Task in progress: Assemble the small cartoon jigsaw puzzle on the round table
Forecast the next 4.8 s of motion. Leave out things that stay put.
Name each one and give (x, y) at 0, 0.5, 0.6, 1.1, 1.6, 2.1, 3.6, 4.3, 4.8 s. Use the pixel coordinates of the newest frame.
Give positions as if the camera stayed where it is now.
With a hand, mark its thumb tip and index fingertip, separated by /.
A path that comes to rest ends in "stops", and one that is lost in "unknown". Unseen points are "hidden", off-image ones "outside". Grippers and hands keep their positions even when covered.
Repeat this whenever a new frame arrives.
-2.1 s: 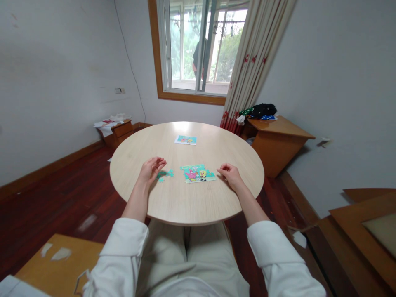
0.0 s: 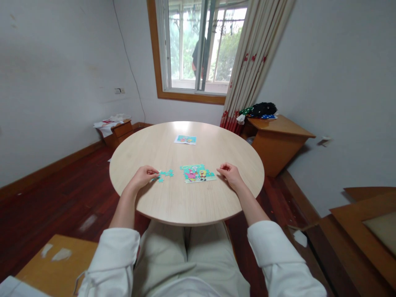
turquoise jigsaw piece: (160, 175) (160, 175) (160, 175) (162, 175) (163, 175) (163, 162) (186, 167) (197, 171) (188, 167)
left hand: (160, 177)/(159, 174) (159, 179)/(158, 176) (159, 178)/(158, 176) (162, 179)/(162, 178) (163, 177)/(162, 178) (166, 162)/(165, 165) (190, 166)/(187, 165) (199, 168)/(196, 170) (188, 169)/(187, 167)
right hand: (216, 169)/(222, 170) (217, 169)/(222, 171) (217, 170)/(223, 171) (217, 169)/(222, 171) (216, 169)/(222, 171) (215, 171)/(221, 172) (209, 172)/(215, 173) stops

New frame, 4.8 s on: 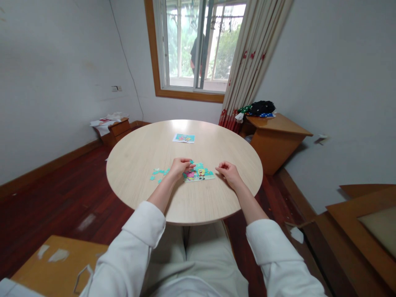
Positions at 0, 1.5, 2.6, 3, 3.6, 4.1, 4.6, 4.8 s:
turquoise jigsaw piece: (192, 162) (182, 162) (184, 164) (183, 162) (185, 173) stops
left hand: (192, 163)/(191, 161) (182, 162)/(180, 159) (185, 165)/(185, 165) (186, 162)/(183, 161) (187, 175)/(183, 175) stops

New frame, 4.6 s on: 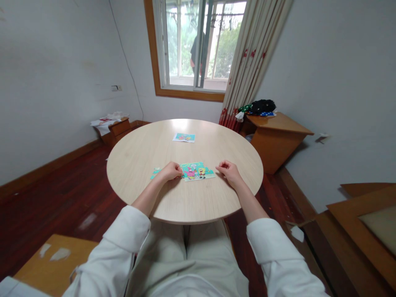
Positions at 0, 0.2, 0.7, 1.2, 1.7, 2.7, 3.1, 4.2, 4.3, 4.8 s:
left hand: (185, 175)/(181, 175) (183, 175)/(181, 175) (183, 178)/(180, 176) (182, 176)/(179, 174) (175, 158)/(169, 163) (160, 164)/(158, 163) (157, 169)/(157, 168) (159, 171)/(158, 171) (159, 171)/(158, 170) (162, 163)/(161, 162)

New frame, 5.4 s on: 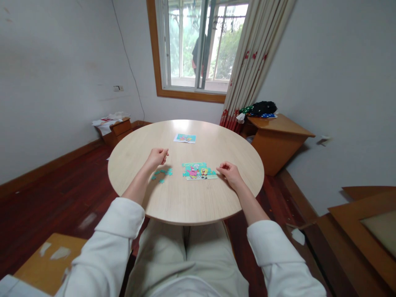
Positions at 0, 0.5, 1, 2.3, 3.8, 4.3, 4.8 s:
turquoise and cream jigsaw piece: (167, 154) (175, 156) (175, 148) (175, 139) (183, 175) stops
left hand: (169, 149)/(167, 155) (176, 157)/(174, 157) (175, 148)/(174, 148) (183, 142)/(179, 137) (185, 174)/(182, 175) stops

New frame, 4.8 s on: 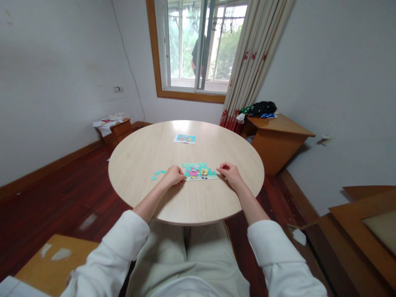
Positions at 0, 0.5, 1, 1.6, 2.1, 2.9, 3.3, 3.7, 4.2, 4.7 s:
turquoise jigsaw piece: (172, 171) (172, 171) (172, 171) (172, 171) (172, 171) (172, 171) (172, 171) (173, 170) (173, 170) (178, 158)
left hand: (185, 179)/(184, 181) (186, 180)/(184, 179) (186, 180)/(179, 179) (166, 160)/(162, 164) (159, 168)/(154, 170) (152, 168)/(149, 174) (150, 168)/(147, 174) (150, 169)/(148, 175) (150, 169)/(149, 175) (157, 173)/(157, 172)
right hand: (216, 168)/(222, 170) (216, 169)/(222, 170) (216, 168)/(222, 170) (219, 169)/(225, 171) (221, 169)/(226, 170) (182, 170)/(180, 171) (173, 172)/(170, 172) (174, 170)/(172, 169) (173, 172)/(172, 170) (178, 157)/(175, 156)

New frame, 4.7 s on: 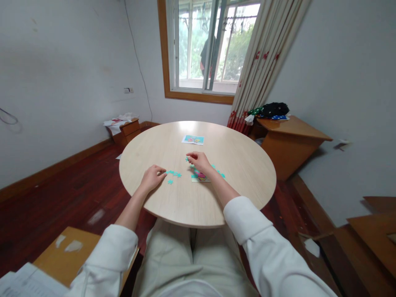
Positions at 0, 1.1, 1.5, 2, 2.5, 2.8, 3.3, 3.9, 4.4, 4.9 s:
turquoise jigsaw piece: (187, 159) (226, 160) (228, 162) (226, 165) (227, 166) (227, 166) (226, 166) (222, 167) (221, 167) (219, 167)
turquoise jigsaw piece: hidden hidden hidden hidden hidden hidden (170, 173) (171, 169) (180, 165) (190, 167)
left hand: (166, 174)/(166, 172) (170, 173)/(170, 173) (169, 173)/(170, 172) (170, 173)/(171, 173) (168, 174)/(170, 174) (168, 173)/(171, 174) (168, 174)/(171, 174) (171, 170)/(171, 169) (183, 163)/(183, 163) (191, 167)/(189, 165)
right hand: (187, 158)/(185, 157) (222, 157)/(224, 157) (228, 162)/(228, 161) (226, 167)/(226, 164) (226, 168)/(227, 163) (226, 169)/(226, 164) (225, 169)/(225, 165) (221, 168)/(222, 166) stops

